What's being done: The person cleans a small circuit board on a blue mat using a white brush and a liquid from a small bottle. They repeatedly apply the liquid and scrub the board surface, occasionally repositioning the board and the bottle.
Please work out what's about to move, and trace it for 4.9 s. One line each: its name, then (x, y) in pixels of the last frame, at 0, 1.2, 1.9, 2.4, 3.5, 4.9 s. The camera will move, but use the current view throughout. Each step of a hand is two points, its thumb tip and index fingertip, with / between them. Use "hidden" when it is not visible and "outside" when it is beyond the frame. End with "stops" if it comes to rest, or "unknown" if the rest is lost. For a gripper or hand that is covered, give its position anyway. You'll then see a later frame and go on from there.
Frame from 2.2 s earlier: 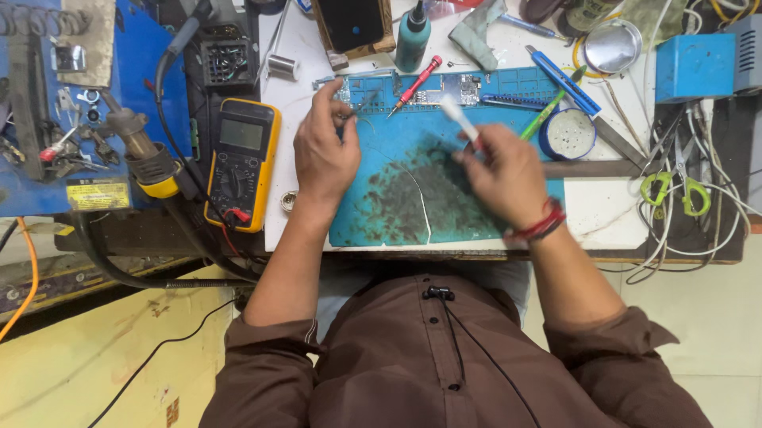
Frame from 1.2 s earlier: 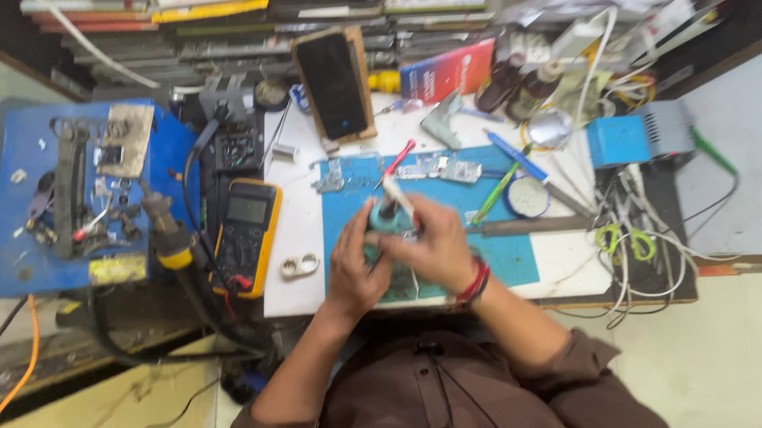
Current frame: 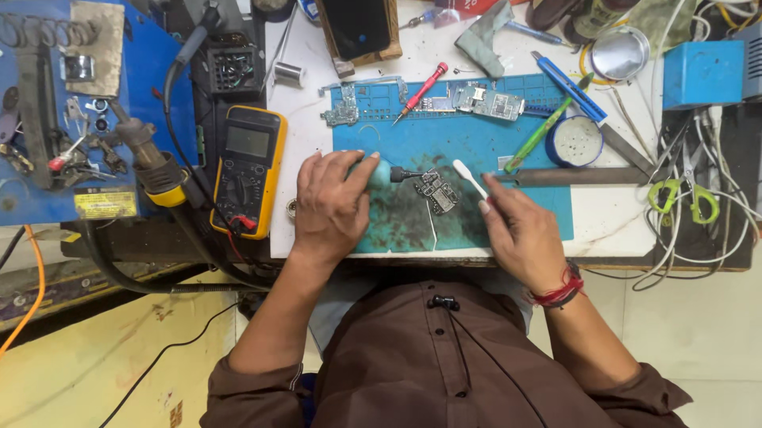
white and red toothbrush: (479, 189) (457, 181) (460, 176) (441, 167) (469, 152) (456, 176)
small teal bottle with black nozzle: (379, 175) (376, 154) (351, 131) stops
small dark circuit board: (436, 191) (436, 191) (438, 178) (437, 177) stops
left hand: (364, 189)/(375, 155) (374, 169)/(373, 132) (449, 204)/(420, 139) (441, 202)/(429, 127) stops
right hand: (485, 206)/(483, 176) (469, 201)/(467, 187) (485, 190)/(477, 178) (484, 183)/(459, 164) (494, 165)/(472, 153) (490, 210)/(470, 186)

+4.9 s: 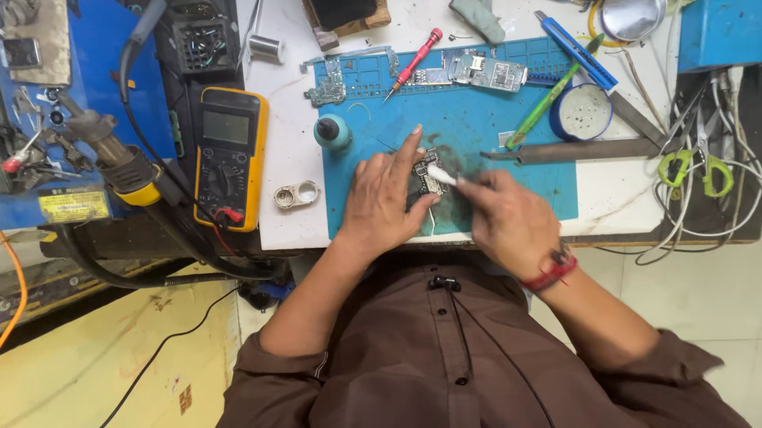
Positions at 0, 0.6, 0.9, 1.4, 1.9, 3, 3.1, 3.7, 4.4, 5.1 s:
white and red toothbrush: (450, 180) (455, 189) (500, 199) (446, 183) (432, 175) (486, 187) (477, 194) (456, 220) (454, 222) (474, 222)
small teal bottle with black nozzle: (332, 133) (332, 133) (332, 133) (332, 133) (332, 133) (332, 133) (332, 133) (368, 157) (367, 161) (288, 123)
small dark circuit board: (430, 174) (433, 180) (428, 182) (427, 183) (420, 183) (421, 189) stops
left hand: (438, 203)/(417, 130) (439, 208)/(424, 143) (444, 209)/(407, 145) (438, 208)/(417, 146) (438, 211)/(414, 145) (373, 179)/(316, 152) (367, 167)/(314, 134) (348, 154)/(359, 134) (345, 156)/(362, 142) (311, 135)/(277, 107)
right hand: (486, 214)/(465, 189) (482, 221)/(465, 198) (517, 223)/(513, 205) (474, 211)/(455, 193) (467, 202)/(447, 182) (491, 211)/(487, 182) (483, 216)/(473, 186) (465, 233)/(446, 209) (462, 235)/(445, 210) (478, 227)/(460, 202)

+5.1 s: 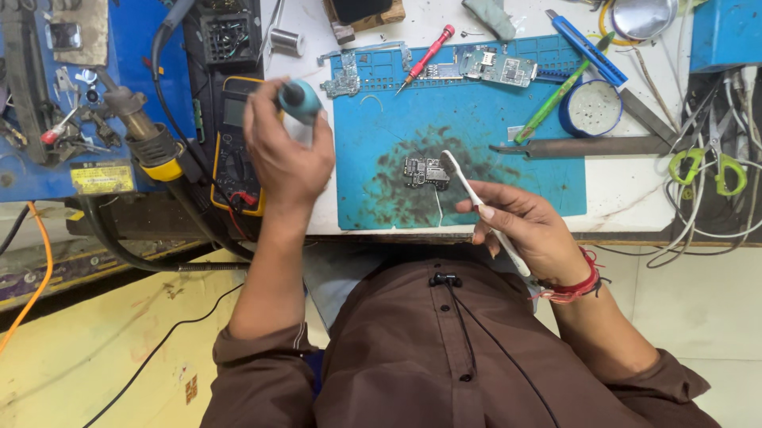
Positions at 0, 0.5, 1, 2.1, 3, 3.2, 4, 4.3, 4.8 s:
white and red toothbrush: (481, 207) (484, 173) (465, 170) (470, 173) (505, 179) (474, 177) (423, 165) (429, 168) (431, 166)
left hand: (322, 114)/(289, 84) (392, 166)/(358, 138) (430, 188)/(413, 156) (428, 190)/(413, 158) (450, 208)/(413, 154) (433, 208)/(426, 155) stops
right hand: (485, 211)/(467, 187) (499, 190)/(494, 171) (491, 187)/(467, 172) (489, 189)/(465, 172) (515, 190)/(512, 176) (492, 189)/(487, 179) (459, 170)/(441, 161) (465, 178)/(449, 168) (456, 181)/(450, 170)

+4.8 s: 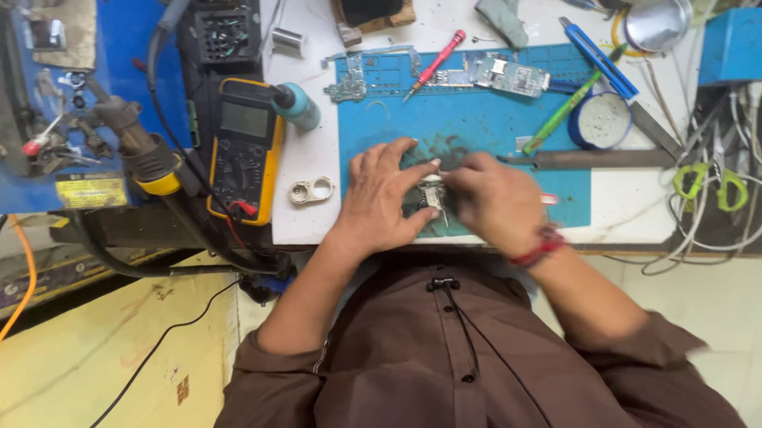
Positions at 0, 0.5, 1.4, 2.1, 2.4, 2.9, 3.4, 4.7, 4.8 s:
white and red toothbrush: (436, 178) (475, 207) (459, 189) (453, 174) (451, 181) (457, 192) (470, 204) (467, 177) (454, 205)
left hand: (433, 218)/(436, 167) (428, 217)/(437, 164) (430, 209)/(427, 176) (428, 209)/(428, 177) (430, 212)/(429, 179) (428, 211)/(427, 177) (428, 210)/(426, 175) (427, 208)/(440, 183) (428, 204)/(441, 179)
right hand: (461, 194)/(456, 182) (492, 213)/(481, 209) (488, 203)/(469, 190) (486, 192)/(472, 182) (487, 197)/(471, 187) (482, 204)/(467, 193) (473, 202)/(466, 197) (497, 188)/(471, 176) (491, 199)/(462, 191)

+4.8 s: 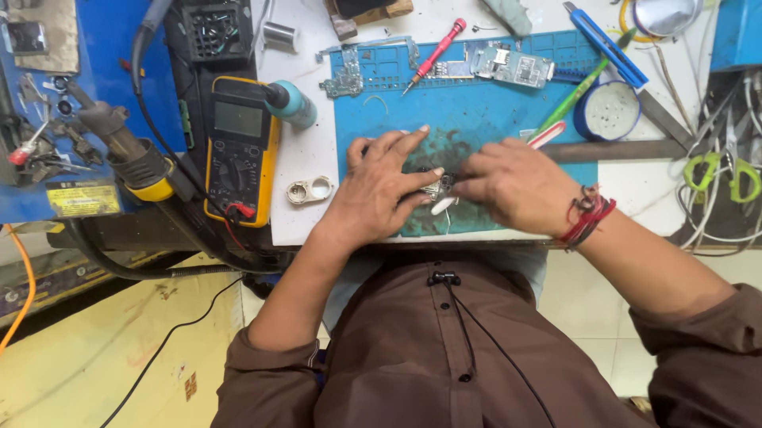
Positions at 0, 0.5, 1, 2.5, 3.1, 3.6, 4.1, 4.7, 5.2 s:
white and red toothbrush: (451, 201) (449, 195) (453, 173) (444, 159) (447, 159) (444, 154) (477, 172) (456, 169) (470, 158)
small dark circuit board: (437, 187) (440, 195) (442, 193) (433, 178) (433, 174) (432, 176) (443, 172) stops
right hand: (489, 194)/(459, 186) (487, 187)/(460, 182) (484, 175)/(460, 173) (473, 196)/(457, 173) (475, 197)/(457, 172) (471, 187)/(453, 162) (502, 187)/(486, 178) (486, 187)/(463, 169) (496, 165)/(472, 157)

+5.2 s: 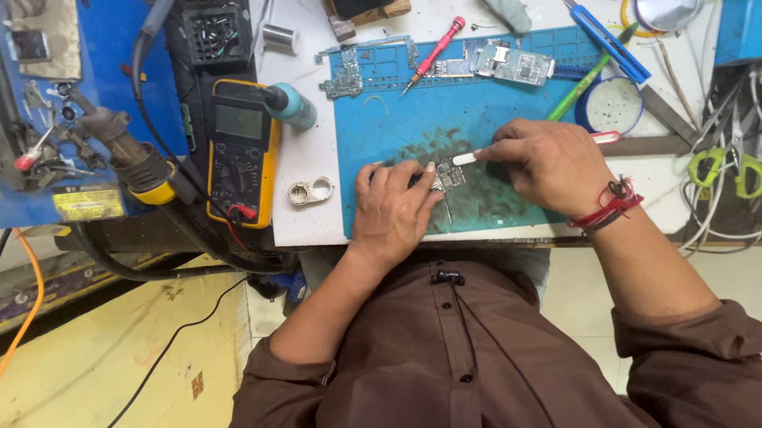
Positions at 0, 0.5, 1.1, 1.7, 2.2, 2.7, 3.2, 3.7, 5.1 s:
white and red toothbrush: (473, 157) (454, 187) (469, 174) (453, 187) (497, 182) (453, 186) (446, 169) (461, 215) (471, 199)
small teal bottle with black nozzle: (292, 107) (292, 107) (292, 107) (292, 107) (292, 107) (292, 107) (292, 107) (292, 107) (386, 145)
small dark circuit board: (446, 176) (444, 173) (444, 179) (442, 173) (437, 175) (431, 176) stops
left hand: (436, 196)/(433, 169) (439, 195)/(433, 167) (437, 197)/(431, 168) (438, 197)/(430, 165) (443, 206)/(427, 161) (437, 207)/(424, 134) (439, 208)/(426, 140) (442, 205)/(419, 138) (370, 145)/(387, 125)
right hand: (499, 164)/(475, 156) (491, 199)/(467, 186) (490, 185)/(475, 173) (481, 203)/(458, 192) (513, 193)/(505, 183) (481, 204)/(459, 192) (474, 202)/(456, 184) (487, 233)/(470, 217) (472, 227)/(473, 197)

